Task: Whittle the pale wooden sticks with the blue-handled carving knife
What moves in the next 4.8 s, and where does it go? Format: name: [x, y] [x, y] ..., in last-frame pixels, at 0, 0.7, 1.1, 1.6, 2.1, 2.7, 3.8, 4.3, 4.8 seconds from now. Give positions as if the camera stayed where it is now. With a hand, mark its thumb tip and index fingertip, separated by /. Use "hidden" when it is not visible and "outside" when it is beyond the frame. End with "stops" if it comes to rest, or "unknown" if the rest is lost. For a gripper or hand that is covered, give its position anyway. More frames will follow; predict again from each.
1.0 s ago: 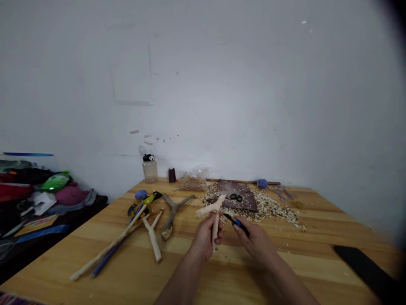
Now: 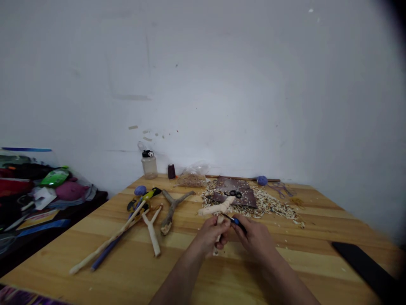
right hand: [235, 225]/[233, 223] [236, 224]/[231, 217] [234, 225]/[228, 216] [234, 225]/[228, 215] [236, 224]/[229, 214] [235, 224]/[229, 216] [234, 226]/[229, 221] [236, 224]/[230, 222] [234, 224]/[228, 216]

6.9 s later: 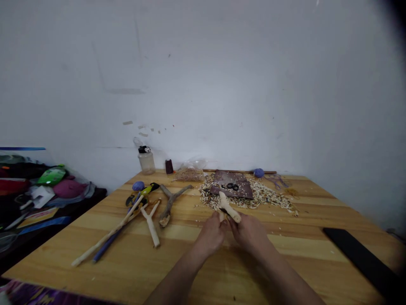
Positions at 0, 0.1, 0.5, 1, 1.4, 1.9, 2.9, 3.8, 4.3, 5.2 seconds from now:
pale carved forked wooden stick: [226, 208] [225, 206] [221, 202] [221, 203] [222, 205] [226, 209] [216, 204] [220, 205] [221, 204] [225, 207]
blue-handled carving knife: [231, 221] [233, 220] [238, 215] [237, 216] [233, 219] [232, 224] [238, 215] [237, 218] [235, 218] [230, 218]
left hand: [229, 223]/[225, 223] [228, 220]/[225, 221] [223, 216]/[223, 219] [223, 216]/[223, 221] [228, 219]/[222, 222] [227, 224]/[225, 221] [220, 212]/[220, 215] [223, 215]/[225, 219] [222, 215]/[225, 220] [226, 222]/[223, 221]
right hand: [231, 218]/[229, 217] [231, 216]/[227, 216] [232, 215]/[226, 208] [231, 216]/[225, 210] [231, 217]/[226, 209] [231, 220]/[229, 216] [234, 214]/[230, 208] [233, 217]/[227, 211] [232, 217]/[225, 208] [229, 218]/[228, 219]

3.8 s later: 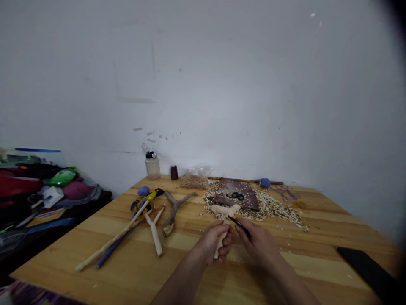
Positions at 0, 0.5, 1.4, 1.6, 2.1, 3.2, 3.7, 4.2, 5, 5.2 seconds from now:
left hand: [229, 226]/[231, 230] [228, 225]/[232, 231] [232, 233]/[229, 232] [229, 222]/[231, 228] [225, 217]/[229, 221] [232, 228]/[228, 232] [232, 238]/[231, 234] [230, 236]/[230, 232] [229, 233]/[227, 231] [228, 231]/[227, 231]
right hand: [240, 228]/[233, 221] [239, 228]/[231, 218] [236, 229]/[234, 229] [236, 227]/[228, 218] [241, 224]/[235, 214] [237, 227]/[230, 219] [237, 231]/[234, 229] [234, 228]/[229, 226] [237, 227]/[235, 231] [237, 227]/[236, 231]

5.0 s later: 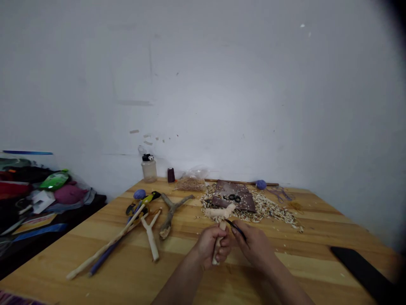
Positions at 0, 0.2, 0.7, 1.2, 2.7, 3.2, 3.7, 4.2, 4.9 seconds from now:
pale carved forked wooden stick: [223, 215] [224, 216] [224, 215] [224, 219] [212, 216] [221, 212] [224, 213] [224, 212] [222, 216]
left hand: [226, 235]/[224, 234] [225, 234]/[224, 234] [227, 234]/[225, 236] [230, 242]/[227, 236] [210, 215]/[216, 226] [218, 222]/[222, 225] [222, 224]/[224, 227] stops
right hand: [234, 230]/[232, 234] [234, 230]/[233, 234] [235, 230]/[230, 225] [233, 232]/[230, 230] [236, 230]/[227, 221] stops

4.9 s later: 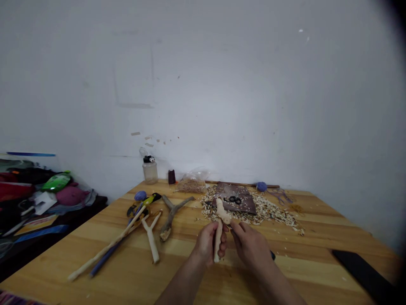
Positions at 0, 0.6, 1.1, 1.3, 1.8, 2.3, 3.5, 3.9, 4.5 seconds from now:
pale carved forked wooden stick: [222, 218] [222, 217] [220, 216] [223, 214] [224, 215] [224, 217] [219, 215] [178, 204] [224, 216]
left hand: [220, 224]/[225, 229] [221, 223]/[228, 228] [218, 223]/[224, 229] [220, 222]/[226, 229] [223, 228]/[227, 231] [228, 233]/[223, 235] [223, 223]/[220, 228] [189, 209]/[193, 215] [224, 221]/[225, 230]

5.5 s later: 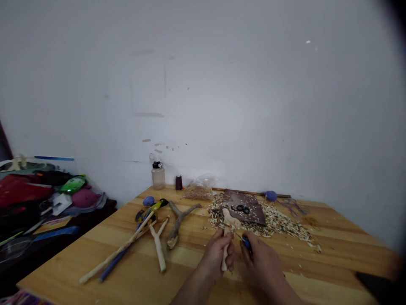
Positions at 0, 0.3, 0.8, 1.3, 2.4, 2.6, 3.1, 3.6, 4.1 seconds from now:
blue-handled carving knife: [246, 243] [245, 244] [251, 243] [257, 238] [244, 243] [247, 239] [245, 241] [264, 233] [272, 245]
left hand: [232, 235]/[230, 238] [233, 236]/[233, 237] [221, 223]/[231, 231] [225, 227]/[222, 226] [235, 244]/[234, 240] [235, 240]/[233, 239] [237, 239]/[233, 240] [228, 227]/[229, 237] [225, 227]/[230, 246]
right hand: [243, 244]/[242, 241] [246, 245]/[239, 233] [247, 240]/[244, 231] [248, 236]/[246, 232] [240, 243]/[241, 246] [243, 240]/[244, 245] [242, 241]/[243, 245] [256, 230]/[257, 230] [265, 226]/[265, 226]

